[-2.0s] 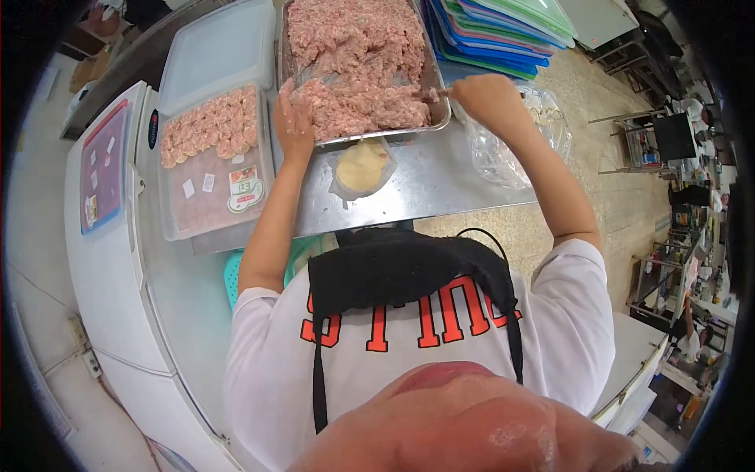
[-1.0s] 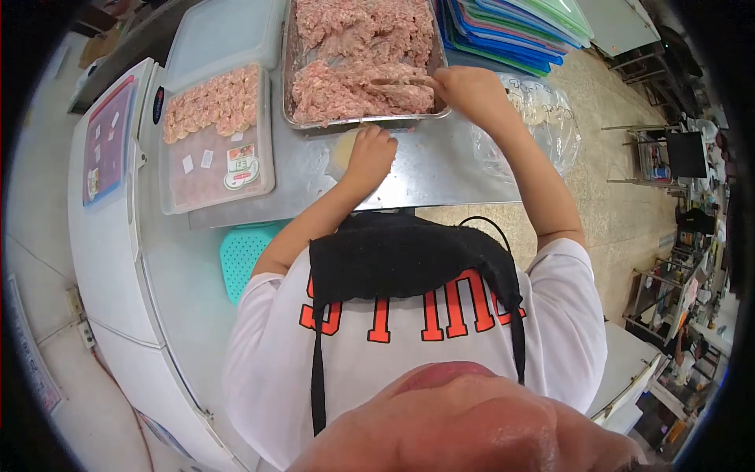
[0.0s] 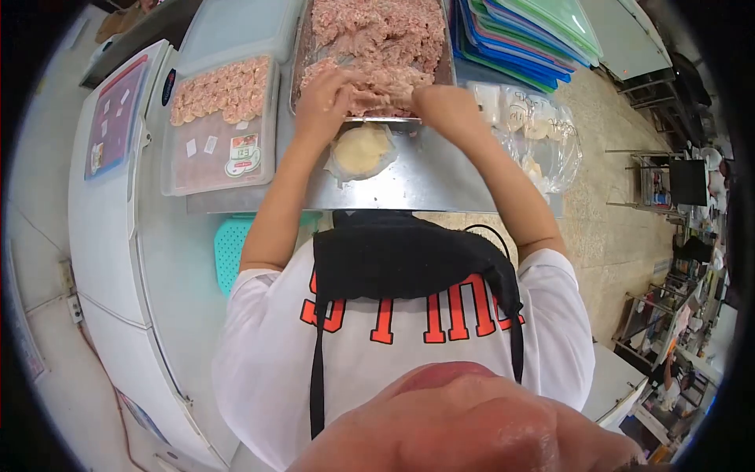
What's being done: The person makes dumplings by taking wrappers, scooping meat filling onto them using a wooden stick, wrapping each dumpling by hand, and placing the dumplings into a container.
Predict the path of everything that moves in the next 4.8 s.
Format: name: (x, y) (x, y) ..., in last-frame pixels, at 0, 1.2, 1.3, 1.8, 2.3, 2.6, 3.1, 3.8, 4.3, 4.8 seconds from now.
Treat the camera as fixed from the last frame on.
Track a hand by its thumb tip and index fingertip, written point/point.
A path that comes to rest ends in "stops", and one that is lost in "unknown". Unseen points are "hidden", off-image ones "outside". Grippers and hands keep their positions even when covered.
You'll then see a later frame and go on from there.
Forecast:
wooden stick: (395, 97) hidden hidden hidden (356, 90) (391, 79) (404, 85) (393, 94) (407, 97) (406, 107)
round dumpling wrapper: (360, 150) (336, 147) (330, 151) (330, 128) (330, 121) (363, 129) (372, 141) (368, 109) (342, 103) (324, 100)
small bunch of pale yellow wrappers: hidden (352, 147) (347, 151) (343, 129) (344, 123) (372, 135) (376, 146) (376, 120) (358, 115) (377, 119)
left hand: (354, 87)/(353, 78) (334, 137)/(341, 133) (327, 139)/(336, 134) (330, 128)/(333, 127) (325, 122)/(329, 118) (364, 126)/(366, 122) (370, 129)/(373, 121) (366, 101)/(367, 95) (328, 88)/(334, 81) (312, 91)/(312, 80)
right hand: (421, 98)/(429, 102) (355, 100)/(358, 99) (357, 108)/(361, 107) (367, 101)/(377, 104) (360, 95)/(371, 109) (403, 83)/(400, 100) (418, 91)/(416, 104) (383, 111)/(386, 107) (404, 113)/(405, 115) (399, 125)/(402, 128)

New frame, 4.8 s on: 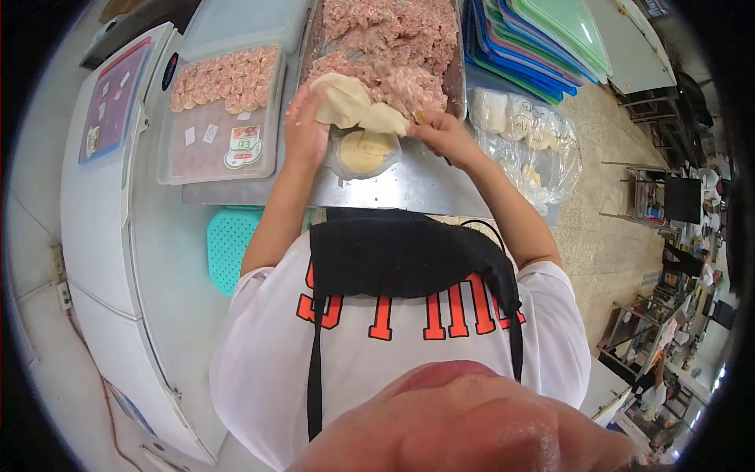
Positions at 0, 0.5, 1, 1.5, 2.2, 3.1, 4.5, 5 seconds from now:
wooden stick: (416, 111) (422, 97) (423, 103) (423, 94) (415, 91) (393, 90) (360, 85) (416, 77)
round dumpling wrapper: (339, 99) (324, 107) (376, 134) (371, 88) (356, 71) (330, 61) (319, 72) (362, 73)
small bunch of pale yellow wrappers: (383, 119) (390, 146) stops
left hand: (323, 87)/(324, 75) (332, 102)/(339, 92) (378, 122)/(387, 121) (327, 66)/(361, 55) (336, 48)/(347, 47) (345, 73)/(355, 26) (350, 90)/(355, 68) (384, 80)/(381, 48)
right hand: (408, 128)/(411, 131) (438, 97)/(449, 100) (435, 104)/(439, 112) (443, 97)/(441, 88) (439, 108)/(443, 99) (415, 105)/(416, 108) (395, 118)/(397, 99) (457, 112)/(449, 98)

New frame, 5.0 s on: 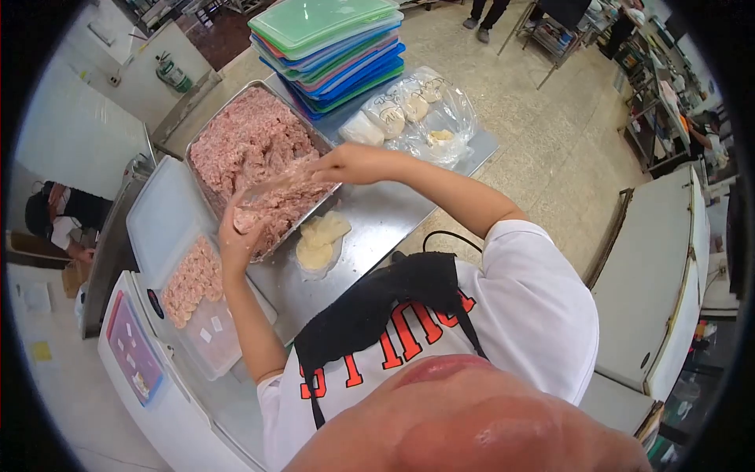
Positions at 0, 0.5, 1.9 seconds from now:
round dumpling wrapper: (247, 217) (257, 211) (201, 314)
left hand: (262, 208)/(241, 191) (277, 204)/(269, 199) (207, 311)/(188, 308)
right hand: (318, 177)/(310, 171) (316, 187)/(308, 182) (302, 192)/(303, 183)

